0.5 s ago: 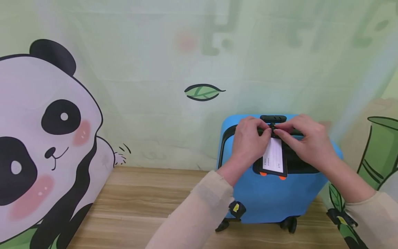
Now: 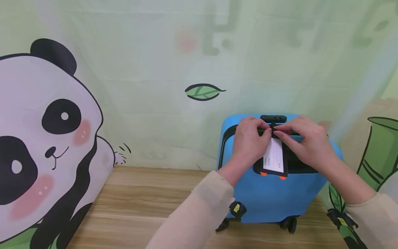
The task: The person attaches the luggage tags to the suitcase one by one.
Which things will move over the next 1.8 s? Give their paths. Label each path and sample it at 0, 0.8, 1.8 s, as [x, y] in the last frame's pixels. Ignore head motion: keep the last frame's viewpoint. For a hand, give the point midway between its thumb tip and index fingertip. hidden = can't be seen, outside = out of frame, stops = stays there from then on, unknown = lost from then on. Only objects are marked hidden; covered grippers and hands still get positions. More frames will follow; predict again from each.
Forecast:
right hand: [269, 132] [271, 123] [269, 126]

